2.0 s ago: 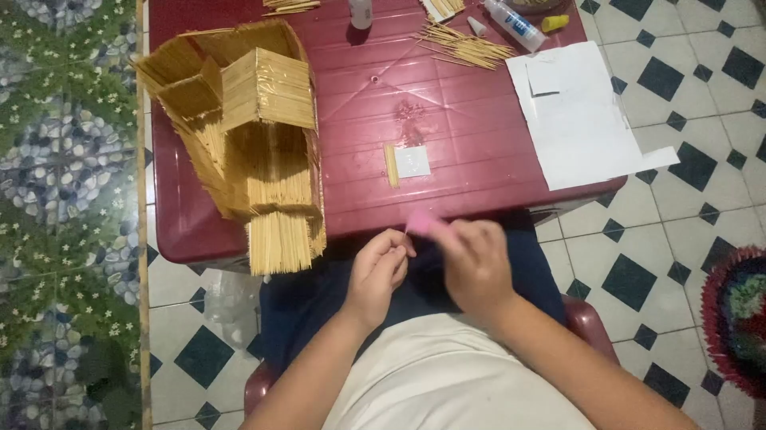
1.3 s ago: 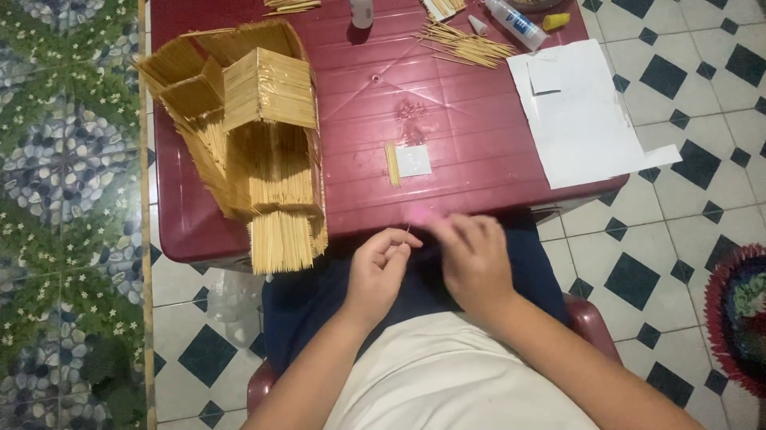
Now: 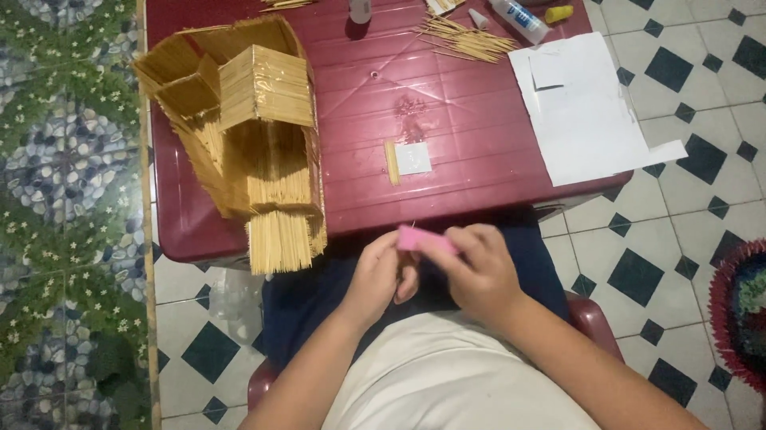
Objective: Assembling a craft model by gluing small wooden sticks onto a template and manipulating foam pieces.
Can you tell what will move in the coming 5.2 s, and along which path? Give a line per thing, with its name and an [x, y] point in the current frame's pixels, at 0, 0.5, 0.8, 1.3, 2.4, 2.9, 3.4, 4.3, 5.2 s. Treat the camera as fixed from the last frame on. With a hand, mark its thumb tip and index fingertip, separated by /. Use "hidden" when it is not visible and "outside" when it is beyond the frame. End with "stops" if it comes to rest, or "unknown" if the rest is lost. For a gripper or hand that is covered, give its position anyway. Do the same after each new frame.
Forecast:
pink foam-like sanding block: [426, 242] [445, 218] [439, 222] [442, 215] [419, 225] [427, 224] [443, 207] [434, 220] [457, 201]
left hand: [403, 243]/[423, 257] [403, 241]/[417, 255] [405, 242]/[420, 255] [408, 242]/[422, 251] [403, 240]/[417, 245] [401, 240]/[415, 246] [403, 241]/[419, 249] [409, 243]/[423, 246] [398, 237]/[414, 244]
right hand: [450, 251]/[424, 245] [466, 236]/[440, 218] [461, 239]/[434, 222] [464, 235]/[436, 212] [448, 247]/[417, 229] [452, 241]/[426, 227] [464, 230]/[440, 208] [457, 237]/[430, 222] [474, 220]/[459, 191]

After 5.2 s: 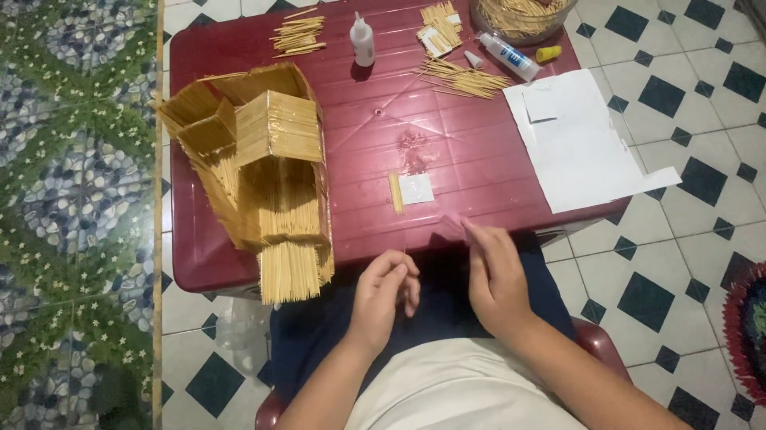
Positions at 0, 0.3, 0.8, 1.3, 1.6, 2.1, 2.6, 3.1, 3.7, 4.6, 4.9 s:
pink foam-like sanding block: [458, 229] [428, 253] [436, 245] [444, 250] [444, 257] [448, 265] [449, 255] [449, 249] [442, 263] [431, 270] [430, 264]
single wooden toothpick: [403, 254] [407, 260] [414, 280] [423, 265] [423, 263] [423, 260] [422, 263] [422, 266] [420, 256] stops
left hand: [403, 265]/[418, 272] [420, 270]/[426, 266] [430, 279]/[429, 276] [422, 276]/[433, 278] [423, 278]/[434, 275] [419, 274]/[429, 269] [412, 271]/[424, 271] [418, 283]/[429, 276] [419, 279]/[428, 279] [419, 280]/[425, 279] [416, 279]/[422, 274]
right hand: [475, 247]/[460, 220] [448, 262]/[428, 252] [454, 256]/[437, 255] [461, 256]/[446, 239] [452, 259]/[453, 237] [454, 267]/[454, 253] [461, 257]/[459, 244] [458, 253]/[458, 242] [452, 261]/[453, 250] [440, 270]/[443, 258] [439, 267]/[440, 254]

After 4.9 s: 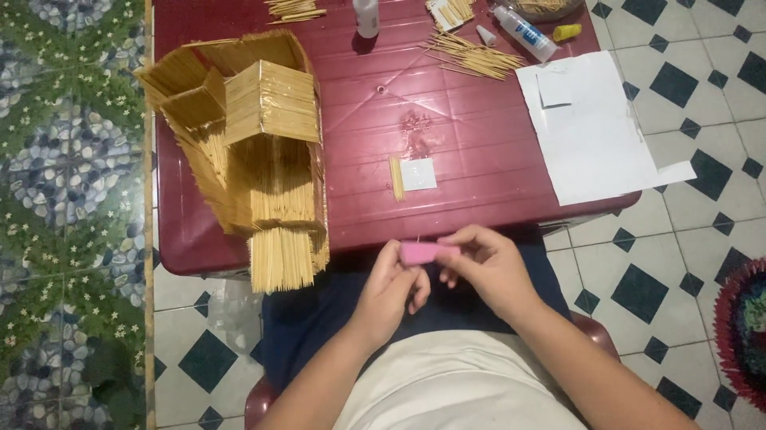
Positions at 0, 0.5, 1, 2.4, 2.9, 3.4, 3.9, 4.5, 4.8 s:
pink foam-like sanding block: [429, 253] [429, 255] [433, 251] [429, 251] [446, 237] [445, 237] [442, 240] [449, 232] [447, 234]
right hand: [438, 256]/[440, 243] [438, 257]/[442, 246] [449, 252]/[447, 241] [443, 252]/[440, 239] [460, 240]/[457, 230] [456, 242]/[453, 231] [454, 244]/[452, 234] [462, 238]/[465, 225] [459, 238]/[460, 226]

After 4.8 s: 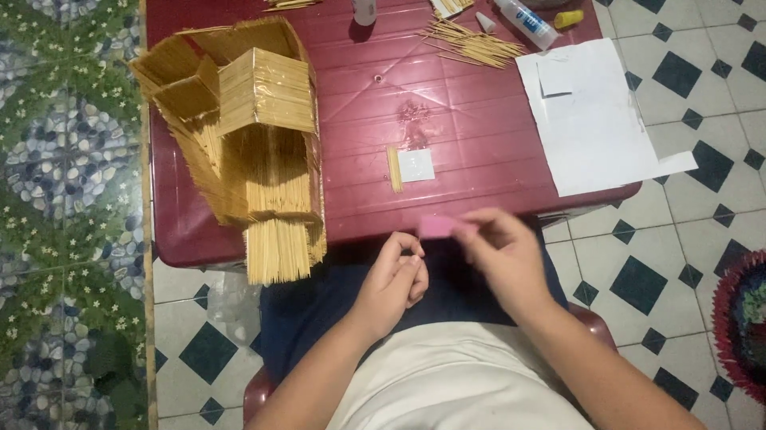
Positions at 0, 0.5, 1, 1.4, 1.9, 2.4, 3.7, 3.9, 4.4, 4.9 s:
pink foam-like sanding block: [445, 227] [439, 228] [451, 227] [430, 245] [436, 245] [442, 234] [438, 235] [443, 237] [450, 222] [433, 245]
right hand: [458, 231]/[459, 219] [450, 234]/[451, 227] [472, 229]/[473, 220] [442, 245]/[442, 231] [447, 243]/[446, 231] [454, 234]/[454, 223] [452, 235]/[449, 224] [460, 233]/[457, 224] [465, 224]/[463, 214] [448, 245]/[446, 229]

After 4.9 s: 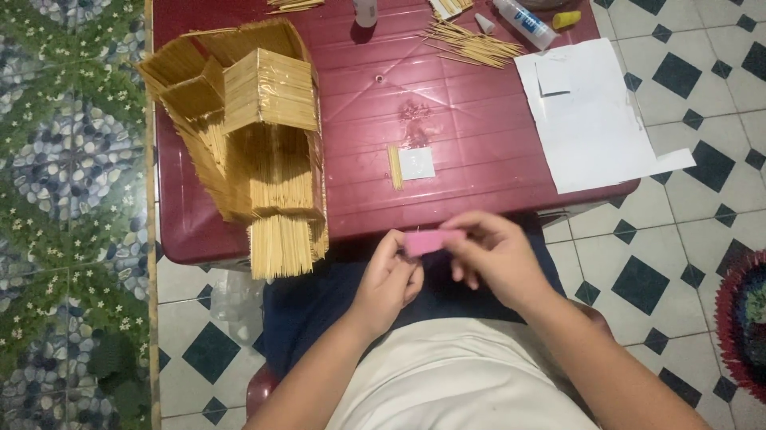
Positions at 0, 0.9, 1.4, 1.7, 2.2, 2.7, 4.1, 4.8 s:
pink foam-like sanding block: [433, 241] [441, 229] [441, 219] [440, 228] [431, 235] [450, 223] [453, 221] [462, 214]
single wooden toothpick: [418, 231] [425, 240] [429, 245] [430, 252] [422, 257] [414, 251] [421, 240] [424, 241]
left hand: [414, 259]/[425, 256] [411, 257]/[424, 251] [419, 258]/[430, 254] [428, 255]/[437, 250] [415, 246]/[403, 237] [413, 243]/[417, 239] [416, 248]/[428, 242] [421, 259]/[430, 248]
right hand: [447, 241]/[446, 225] [457, 233]/[453, 218] [452, 226]/[442, 213] [448, 230]/[443, 219] [441, 242]/[440, 237] [464, 221]/[454, 222] [468, 217]/[460, 213] [480, 212]/[473, 209]

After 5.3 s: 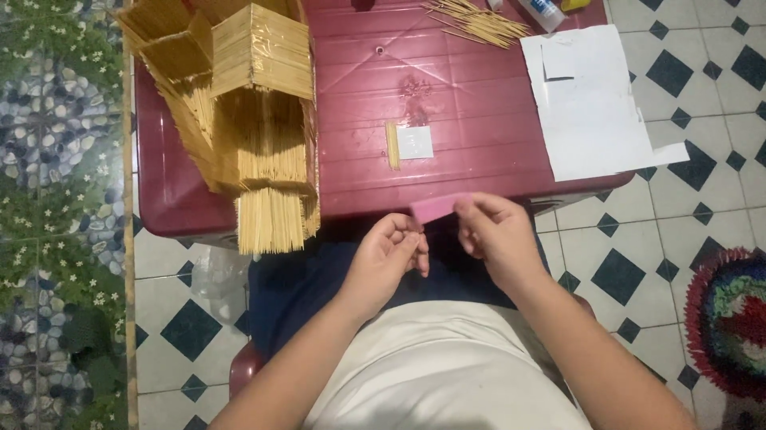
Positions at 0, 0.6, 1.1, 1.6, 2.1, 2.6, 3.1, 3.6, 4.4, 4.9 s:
pink foam-like sanding block: [440, 208] [436, 215] [513, 148] [458, 137] [444, 125] [444, 125] [444, 125] [444, 125] [444, 125] hidden
single wooden toothpick: [420, 232] [420, 228] [420, 225] [415, 222] [405, 213] [399, 209] [400, 209] [400, 211] [404, 139] [394, 138]
left hand: [416, 237]/[424, 231] [418, 238]/[425, 232] [418, 238]/[424, 232] [411, 233]/[418, 229] [401, 223]/[402, 216] [398, 224]/[390, 220] [400, 227]/[389, 214] [400, 225]/[384, 212] [388, 218]/[399, 209] [381, 156]/[385, 141]
right hand: [459, 203]/[451, 200] [450, 211]/[444, 209] [525, 148]/[536, 142] [471, 130]/[473, 115] [417, 251]/[400, 184] [396, 230]/[397, 176] [395, 234]/[401, 179] [396, 238]/[405, 183] [408, 169]/[403, 114] [398, 161]/[394, 111]

